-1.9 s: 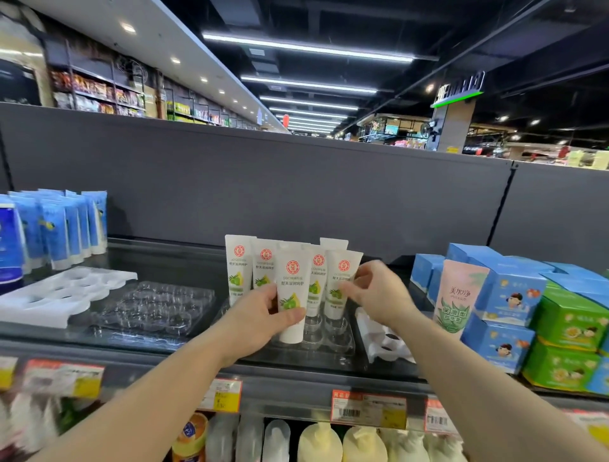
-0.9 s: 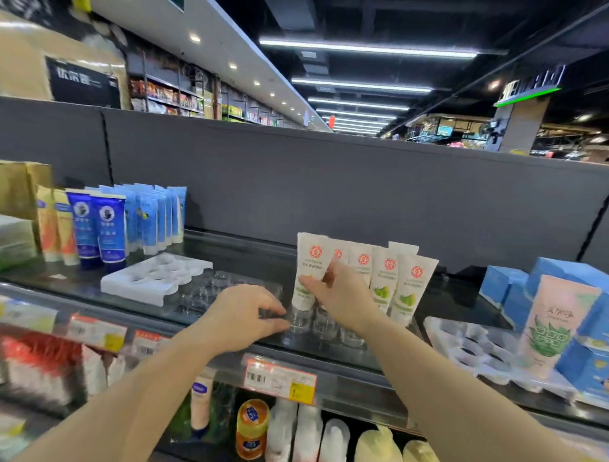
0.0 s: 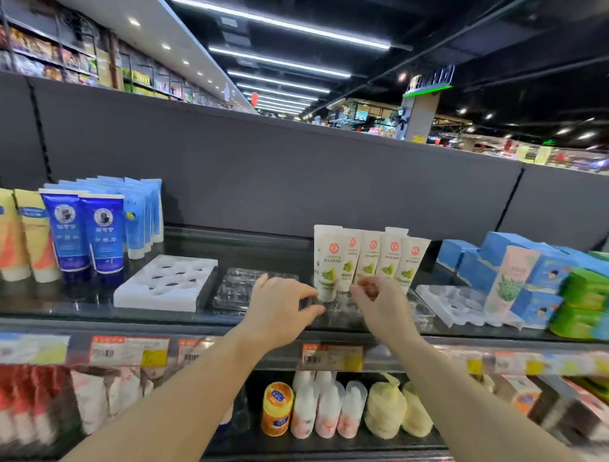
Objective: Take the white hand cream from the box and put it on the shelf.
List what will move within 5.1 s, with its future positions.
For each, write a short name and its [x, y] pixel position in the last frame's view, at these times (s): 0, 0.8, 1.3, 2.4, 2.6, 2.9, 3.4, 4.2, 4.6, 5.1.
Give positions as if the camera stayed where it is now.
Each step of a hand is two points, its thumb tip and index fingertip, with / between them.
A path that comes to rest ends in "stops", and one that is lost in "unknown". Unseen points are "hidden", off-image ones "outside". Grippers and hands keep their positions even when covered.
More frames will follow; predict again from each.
left hand: [323, 299]/[320, 287] outside unknown
right hand: [351, 285]/[355, 281] outside unknown

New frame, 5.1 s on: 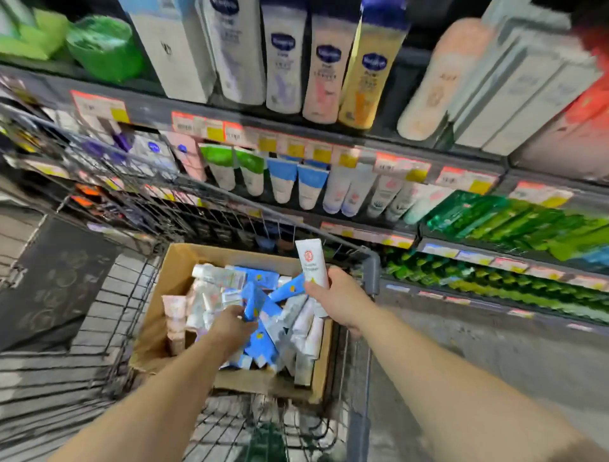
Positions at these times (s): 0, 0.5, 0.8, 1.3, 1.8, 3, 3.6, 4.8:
white hand cream tube: [314, 271] [325, 278] [314, 285] [297, 286] [318, 264] hidden outside outside
white hand cream tube: [218, 336] [218, 336] [218, 336] [221, 314] [264, 279] hidden outside outside
left hand: [256, 321]/[250, 315] [281, 326]/[280, 326] [239, 324]/[223, 318] [236, 321]/[228, 324] [273, 264]/[280, 266] unknown
right hand: [305, 278]/[314, 278] [315, 281]/[320, 278] [304, 291]/[309, 287] [288, 293]/[294, 289] [291, 276]/[305, 264] unknown

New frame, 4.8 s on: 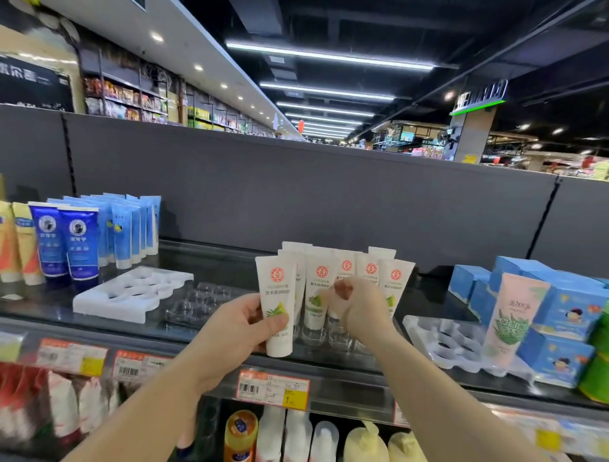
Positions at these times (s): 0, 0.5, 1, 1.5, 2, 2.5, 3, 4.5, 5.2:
white hand cream tube: [277, 304] [358, 278] [345, 289] [344, 294] [351, 290] stops
left hand: [285, 319]/[289, 299] [317, 333]/[316, 309] [307, 337]/[314, 324] [310, 338]/[315, 327] [311, 335]/[314, 315] [85, 393]/[96, 352] unknown
right hand: [322, 286]/[331, 293] [350, 277]/[353, 269] [343, 290]/[343, 279] [341, 295]/[340, 289] [359, 292]/[368, 286] [107, 395]/[128, 362] unknown

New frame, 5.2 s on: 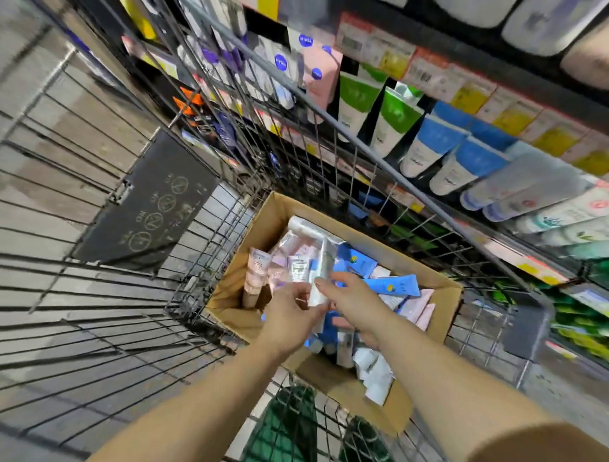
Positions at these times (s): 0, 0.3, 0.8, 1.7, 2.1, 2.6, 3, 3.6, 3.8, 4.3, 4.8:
white hand cream tube: [322, 273] [338, 281] [350, 275] [377, 294] [478, 297] hidden hidden hidden hidden hidden hidden
white hand cream tube: [300, 270] [300, 270] [300, 270] [323, 291] [512, 353] hidden hidden hidden hidden hidden hidden
left hand: [324, 303]/[319, 298] [326, 300]/[321, 288] [351, 299]/[340, 295] [316, 298]/[316, 301] [423, 322]/[437, 312] unknown
right hand: [315, 278]/[323, 276] [343, 300]/[353, 284] [346, 292]/[345, 285] [361, 297]/[363, 295] [455, 306]/[444, 297] unknown

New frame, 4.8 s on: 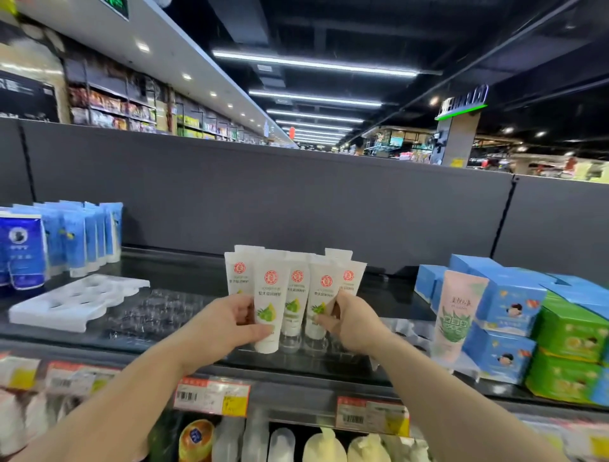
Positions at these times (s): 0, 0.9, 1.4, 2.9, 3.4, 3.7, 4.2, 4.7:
white hand cream tube: [269, 304] [350, 300] [346, 303] hidden hidden hidden hidden hidden
left hand: [272, 331]/[279, 303] [314, 354]/[321, 332] [320, 364]/[324, 334] unknown
right hand: [315, 315]/[322, 314] [348, 307]/[348, 287] [345, 310]/[343, 292] unknown

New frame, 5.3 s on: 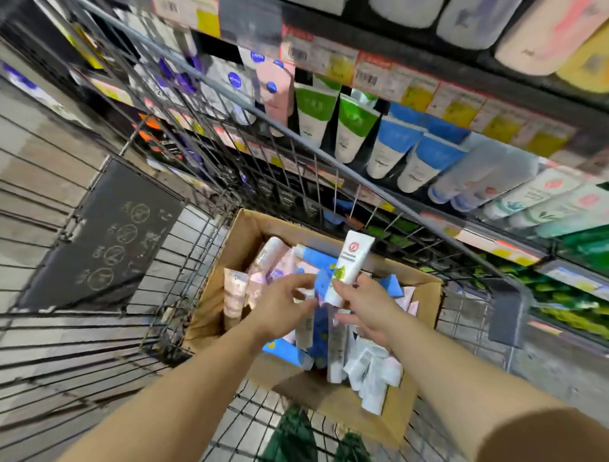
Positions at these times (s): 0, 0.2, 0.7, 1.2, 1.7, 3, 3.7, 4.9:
white hand cream tube: [347, 268] [359, 277] [370, 290] outside hidden hidden hidden hidden
white hand cream tube: [304, 326] [303, 307] [297, 307] [587, 297] hidden hidden hidden hidden
left hand: [316, 301]/[318, 282] [312, 322]/[293, 307] [304, 325]/[288, 307] [542, 327]/[537, 285] unknown
right hand: [331, 281]/[333, 277] [342, 293]/[344, 287] [355, 309]/[355, 297] [604, 336]/[573, 303] unknown

